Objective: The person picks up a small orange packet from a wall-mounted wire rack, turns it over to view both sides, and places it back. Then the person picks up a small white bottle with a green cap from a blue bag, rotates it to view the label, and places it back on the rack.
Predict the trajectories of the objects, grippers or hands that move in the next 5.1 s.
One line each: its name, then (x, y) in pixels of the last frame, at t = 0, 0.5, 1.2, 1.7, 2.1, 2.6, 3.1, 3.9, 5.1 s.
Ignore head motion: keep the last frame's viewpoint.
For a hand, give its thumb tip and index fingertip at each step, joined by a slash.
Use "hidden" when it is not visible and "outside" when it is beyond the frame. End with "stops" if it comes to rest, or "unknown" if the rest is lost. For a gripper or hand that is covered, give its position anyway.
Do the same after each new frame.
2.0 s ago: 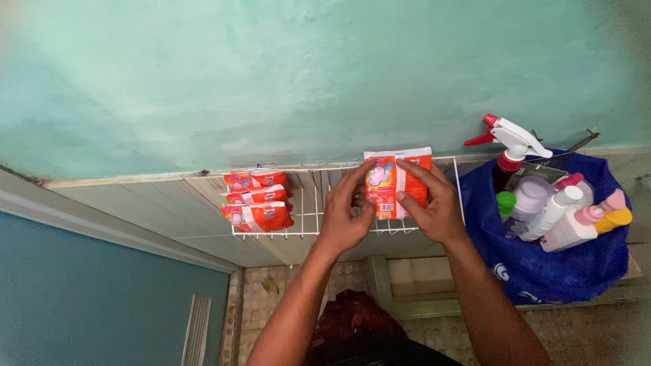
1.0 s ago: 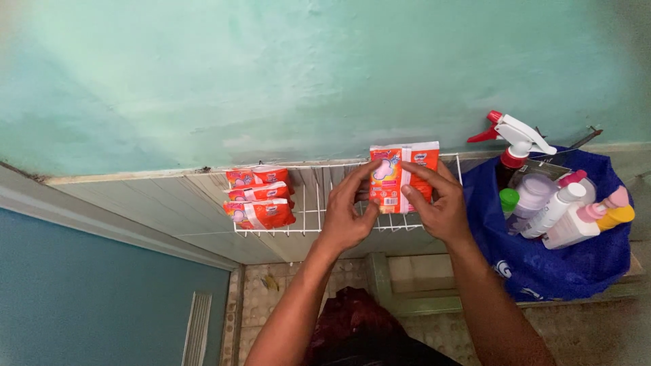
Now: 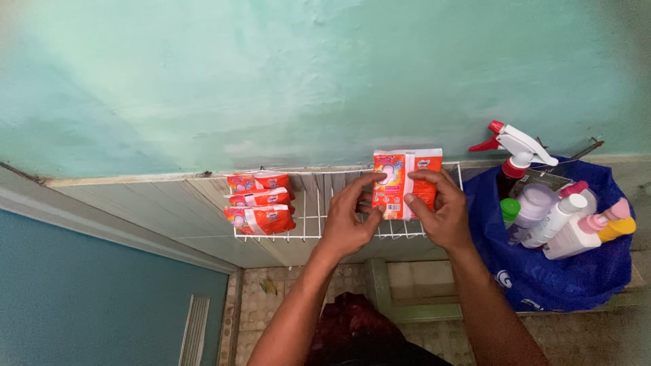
right hand: (405, 197)/(409, 181) (403, 201)/(406, 178) (401, 207)/(403, 184) (402, 207)/(405, 180) (404, 206)/(405, 180) (406, 198)/(406, 186) (397, 213)/(403, 184) (400, 210)/(404, 184) (402, 207)/(403, 183)

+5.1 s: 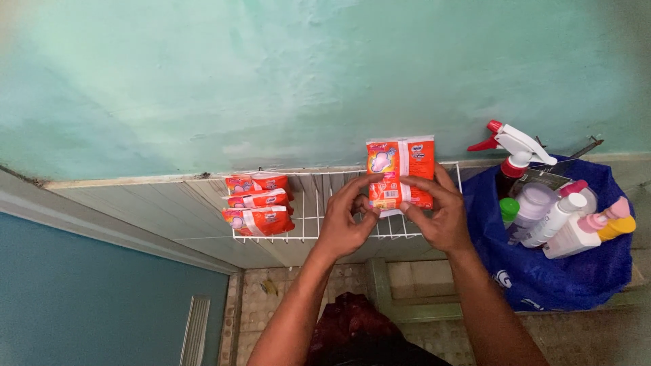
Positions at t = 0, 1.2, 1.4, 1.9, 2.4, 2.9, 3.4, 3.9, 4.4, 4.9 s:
small orange packet: (401, 174) (403, 175) (403, 175) (403, 176) (402, 176) (400, 175) (403, 176) (407, 184) (412, 186) (412, 188)
left hand: (373, 211)/(380, 179) (377, 210)/(381, 184) (377, 208)/(381, 186) (378, 206)/(383, 187) (376, 206)/(380, 188) (377, 206)/(381, 185) (375, 205)/(383, 185) (379, 213)/(391, 191) (382, 209)/(396, 188) (383, 207)/(397, 190)
right hand: (400, 206)/(401, 183) (401, 206)/(401, 189) (398, 206)/(399, 188) (396, 208)/(399, 186) (396, 208)/(398, 184) (397, 207)/(396, 184) (399, 198)/(402, 182) (408, 197)/(441, 155) (414, 198)/(435, 160) (414, 194)/(429, 175)

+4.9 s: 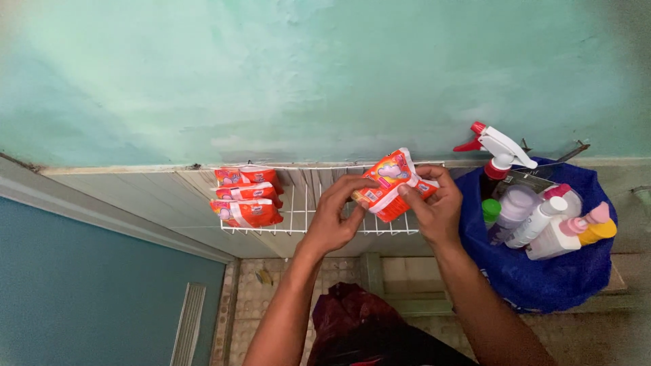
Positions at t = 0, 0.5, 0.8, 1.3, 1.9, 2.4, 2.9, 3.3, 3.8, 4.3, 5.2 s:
small orange packet: (395, 185) (392, 184) (390, 184) (384, 184) (384, 187) (383, 187) (385, 188) (383, 188) (382, 185) (381, 184) (387, 179)
left hand: (365, 203)/(378, 187) (357, 195)/(365, 181) (353, 192)/(365, 181) (359, 192)/(364, 171) (358, 197)/(368, 179) (361, 199)/(368, 180) (361, 197)/(365, 178) (349, 204)/(363, 180) (345, 203)/(359, 175) (345, 201)/(358, 174) (352, 195)/(361, 186)
right hand: (398, 191)/(415, 173) (399, 192)/(420, 177) (399, 192)/(425, 167) (396, 184)/(390, 175) (398, 191)/(392, 177) (391, 196)/(391, 176) (392, 193)/(392, 174) (391, 191)/(392, 171) (389, 196)/(389, 172) (388, 200)/(389, 173) (396, 189)/(395, 177)

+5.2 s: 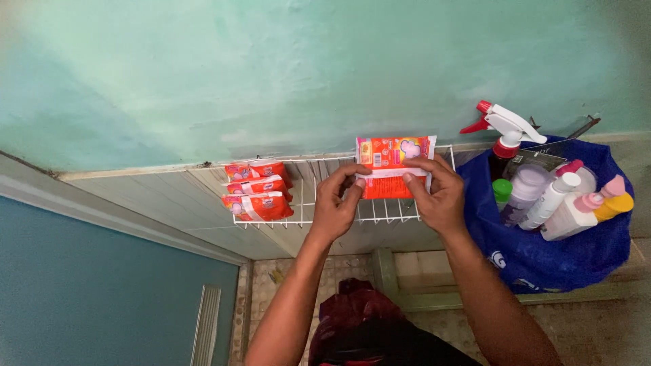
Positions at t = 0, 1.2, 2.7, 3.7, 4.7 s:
small orange packet: (395, 168) (386, 166) (384, 172) (387, 172) (378, 177)
left hand: (360, 185)/(369, 175) (366, 191)/(364, 166) (368, 184)/(357, 183) (369, 188)/(368, 159) (371, 184)/(364, 165)
right hand: (404, 177)/(403, 165) (388, 196)/(395, 157) (392, 190)/(387, 171) (394, 189)/(396, 166) (403, 188)/(399, 175)

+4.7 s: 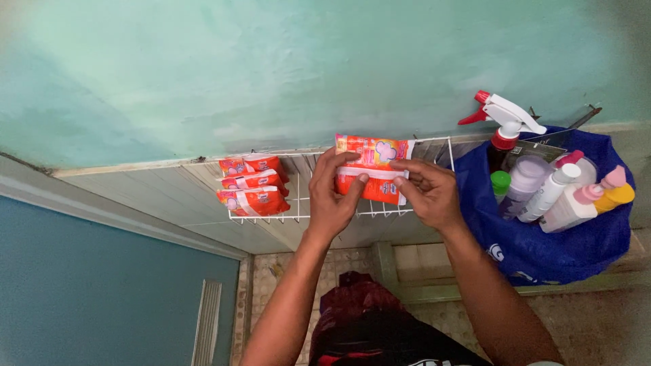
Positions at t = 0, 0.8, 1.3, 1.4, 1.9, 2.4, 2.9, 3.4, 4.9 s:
left hand: (365, 177)/(358, 158) (368, 177)/(353, 167) (370, 178)/(353, 165) (370, 180)/(353, 167) (367, 183)/(360, 175) (364, 186)/(361, 162) (356, 180)/(359, 169) (361, 180)/(352, 171) (364, 184)/(367, 169)
right hand: (399, 181)/(395, 167) (396, 178)/(409, 142) (396, 182)/(400, 162) (395, 182)/(400, 163) (391, 178)/(400, 157) (395, 173)/(415, 149) (387, 184)/(392, 158) (391, 179)/(397, 152) (386, 180)/(390, 166)

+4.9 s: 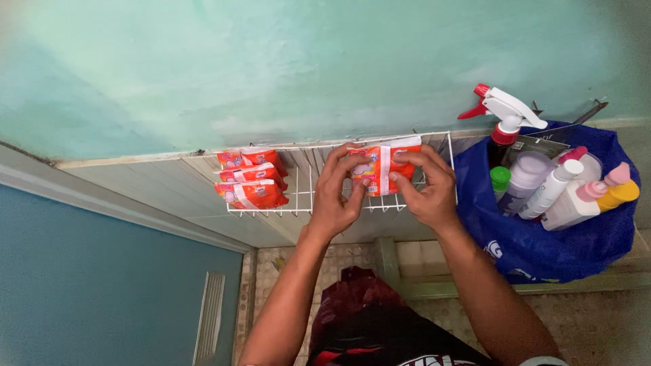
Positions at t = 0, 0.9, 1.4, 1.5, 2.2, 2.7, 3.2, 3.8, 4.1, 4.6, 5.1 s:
left hand: (366, 179)/(370, 163) (360, 174)/(359, 153) (363, 176)/(362, 160) (363, 177)/(360, 161) (361, 174)/(362, 156) (359, 172)/(358, 152) (359, 173)/(349, 141) (371, 176)/(363, 171) (368, 175)/(363, 175) (351, 168)/(346, 170) (348, 165)/(342, 171)
right hand: (389, 175)/(393, 161) (398, 170)/(409, 147) (399, 170)/(408, 154) (400, 169)/(409, 155) (400, 168)/(406, 145) (399, 169)/(405, 141) (398, 169)/(415, 131) (393, 171)/(404, 148) (389, 172)/(399, 155) (387, 173)/(398, 152) (390, 178)/(414, 136)

